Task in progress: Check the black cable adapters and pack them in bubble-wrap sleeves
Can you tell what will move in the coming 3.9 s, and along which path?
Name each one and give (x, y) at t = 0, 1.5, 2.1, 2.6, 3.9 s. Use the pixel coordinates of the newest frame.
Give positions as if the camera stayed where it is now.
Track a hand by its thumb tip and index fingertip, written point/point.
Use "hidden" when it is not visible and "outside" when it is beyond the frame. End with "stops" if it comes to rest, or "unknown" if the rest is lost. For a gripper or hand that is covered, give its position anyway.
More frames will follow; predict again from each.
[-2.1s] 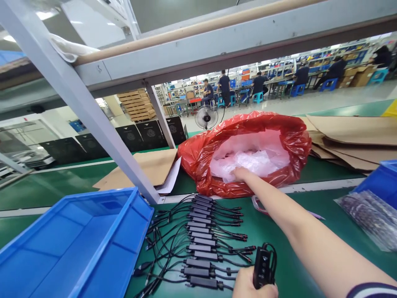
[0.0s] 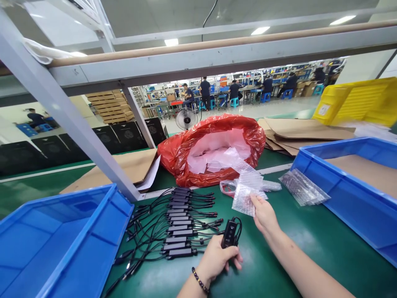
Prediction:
black cable adapter: (230, 234) (230, 234) (227, 227) (218, 220) (221, 223)
bubble-wrap sleeve: (247, 195) (246, 194) (232, 211) (218, 208) (220, 222)
left hand: (239, 247)/(237, 250) (241, 247)/(238, 249) (236, 240)/(231, 227) (225, 228)/(225, 221) (235, 236)/(230, 224)
right hand: (251, 193)/(247, 196) (246, 197)/(243, 199) (235, 214)/(234, 223) (225, 239)/(219, 219) (225, 229)/(225, 230)

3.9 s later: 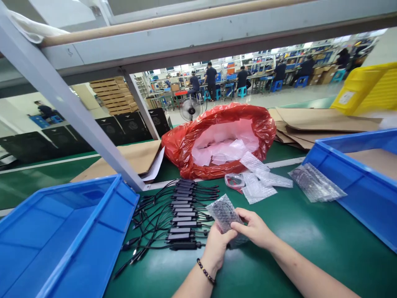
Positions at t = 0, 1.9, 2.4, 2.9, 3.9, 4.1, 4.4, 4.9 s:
black cable adapter: (183, 246) (181, 252) (199, 238) (215, 222) (205, 217) (206, 217) (231, 230) (234, 231)
right hand: (230, 223)/(230, 224) (212, 252)/(215, 254) (229, 226)/(231, 231) (233, 224)/(227, 212) (236, 217)/(232, 215) (236, 218)/(230, 214) (235, 217)/(227, 222) (234, 218)/(229, 217)

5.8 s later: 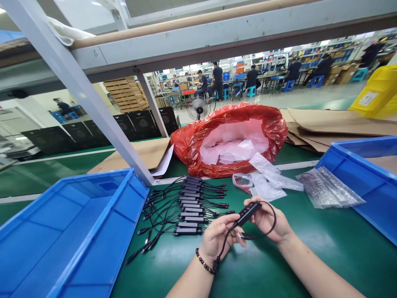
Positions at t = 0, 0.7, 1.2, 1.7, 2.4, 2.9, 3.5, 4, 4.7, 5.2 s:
black cable adapter: (247, 214) (232, 216) (218, 219) (233, 226) (234, 230) (235, 231) (226, 227) (240, 234) (247, 237) (248, 239)
left hand: (226, 226)/(239, 217) (233, 219)/(226, 203) (216, 207)/(217, 205) (241, 223)/(239, 222) (241, 223)/(241, 225) (247, 229)/(243, 231) (234, 215)/(234, 218) (251, 230)/(247, 227) (258, 251)/(259, 251) (263, 257)/(259, 254)
right hand: (259, 203)/(253, 201) (237, 230)/(230, 210) (230, 230)/(232, 238) (243, 217)/(236, 216) (239, 221)/(240, 222) (240, 219)/(237, 215) (247, 205)/(249, 205) (237, 231)/(227, 221) (243, 220)/(245, 231) (243, 223)/(247, 232)

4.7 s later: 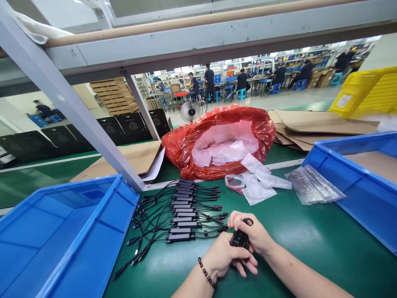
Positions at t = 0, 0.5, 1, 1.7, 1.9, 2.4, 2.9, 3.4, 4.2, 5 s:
black cable adapter: (239, 240) (241, 242) (234, 229) (228, 225) (222, 222) (221, 220) (209, 214) (216, 218) (233, 227) (218, 215)
bubble-wrap sleeve: (257, 191) (257, 191) (257, 191) (256, 193) (256, 176) (241, 208) (229, 199) (235, 205) (238, 202) (218, 205)
left hand: (251, 254)/(252, 253) (256, 259)/(252, 256) (248, 246)/(246, 244) (243, 237)/(240, 237) (237, 229)/(236, 228) (234, 225)/(231, 223) (222, 216)/(223, 216) (229, 222)/(228, 221) (245, 243)/(244, 241) (228, 219)/(227, 217)
right hand: (235, 222)/(238, 233) (235, 226)/(240, 235) (241, 208)/(239, 211) (262, 190)/(261, 190) (260, 188)/(262, 190) (245, 205)/(246, 204) (243, 204)/(245, 185) (249, 201)/(241, 196) (241, 203)/(248, 214) (226, 239)/(222, 208)

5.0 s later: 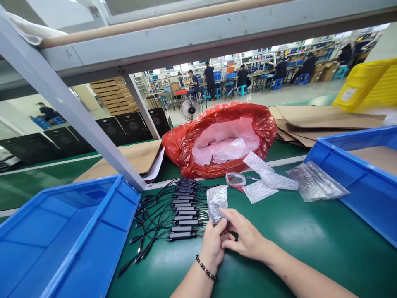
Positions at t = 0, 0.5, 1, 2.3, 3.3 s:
black cable adapter: (218, 214) (216, 214) (222, 215) (293, 167) (307, 175)
bubble-wrap sleeve: (218, 204) (214, 211) (219, 212) (292, 165) (305, 174)
left hand: (228, 217)/(228, 215) (212, 209)/(215, 205) (230, 222)/(229, 214) (244, 230)/(238, 229) unknown
right hand: (227, 237)/(222, 206) (230, 229)/(223, 206) (229, 223)/(225, 222) (290, 172)/(294, 171) (296, 179)/(305, 176)

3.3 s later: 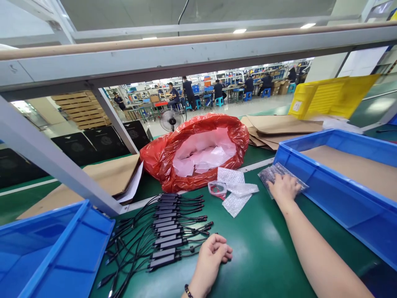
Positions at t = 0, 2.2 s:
right hand: (269, 181)/(276, 177) (194, 260)/(203, 262)

